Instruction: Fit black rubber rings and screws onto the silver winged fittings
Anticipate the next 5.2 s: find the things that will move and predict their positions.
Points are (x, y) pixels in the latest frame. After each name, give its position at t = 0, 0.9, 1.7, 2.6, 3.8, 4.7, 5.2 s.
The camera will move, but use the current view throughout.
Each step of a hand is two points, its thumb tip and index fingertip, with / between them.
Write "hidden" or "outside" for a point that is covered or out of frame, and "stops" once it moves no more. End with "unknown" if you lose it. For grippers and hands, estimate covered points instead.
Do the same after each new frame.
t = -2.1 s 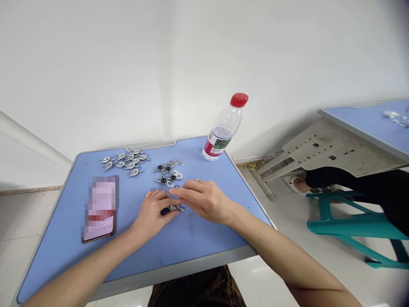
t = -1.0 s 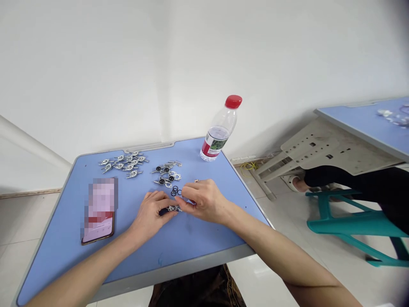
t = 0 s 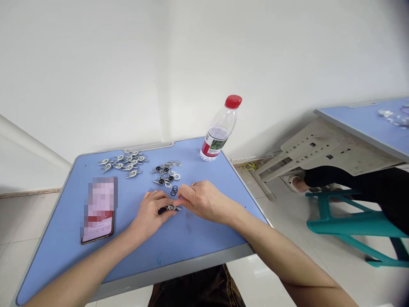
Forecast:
right hand: (175, 201)/(182, 199) (174, 198)/(180, 196) (180, 190)/(173, 189) (170, 199)/(185, 200) (183, 203)/(179, 205) (185, 198)/(183, 201) (186, 197)/(184, 200)

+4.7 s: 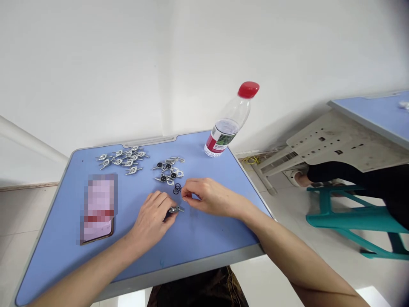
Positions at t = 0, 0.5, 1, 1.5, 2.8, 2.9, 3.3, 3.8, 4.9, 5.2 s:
left hand: (174, 209)/(175, 210) (178, 217)/(177, 208) (174, 211)/(177, 210) (174, 212)/(179, 212) (173, 212)/(178, 213) (174, 213)/(179, 213) (175, 210)/(179, 213) stops
right hand: (188, 198)/(186, 201) (189, 197)/(187, 200) (191, 196)/(189, 200) (191, 196)/(189, 199) (188, 197)/(187, 201) (188, 198)/(187, 202) (185, 203)/(185, 207) (182, 204)/(183, 209) (194, 196)/(179, 189) (189, 186)/(180, 181)

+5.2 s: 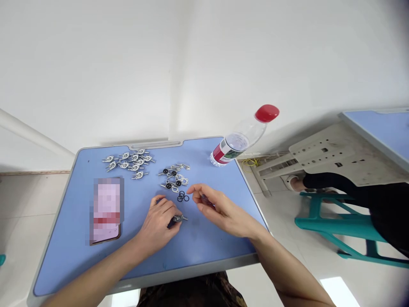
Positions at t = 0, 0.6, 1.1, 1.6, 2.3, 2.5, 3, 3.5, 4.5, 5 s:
small thin silver screwdriver: (204, 199) (207, 199) (200, 210) (188, 213) (185, 216) (185, 217) (184, 222) stops
right hand: (196, 202)/(187, 195) (202, 181)/(198, 185) (202, 189)/(197, 195) (191, 203)/(184, 192) (187, 208)/(178, 198) (187, 209)/(177, 199) (183, 216)/(168, 207) (184, 211)/(170, 202) (185, 212)/(172, 204) (187, 214)/(173, 206)

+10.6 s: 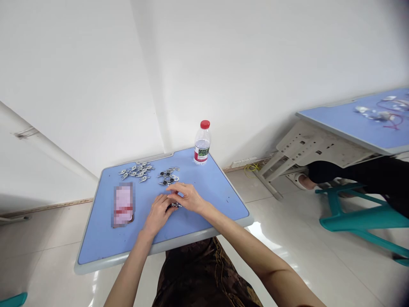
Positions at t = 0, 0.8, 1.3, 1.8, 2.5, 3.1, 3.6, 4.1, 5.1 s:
silver winged fitting with black base: (174, 205) (165, 196) stops
left hand: (176, 207)/(176, 204) (168, 197)/(169, 195) stops
right hand: (169, 195)/(166, 191) (164, 183)/(158, 181) (164, 184)/(164, 183) (162, 185)/(157, 183) (163, 186)/(165, 185) (165, 183)/(162, 180) (165, 183)/(166, 185) (164, 186)/(157, 183) (163, 185)/(164, 187)

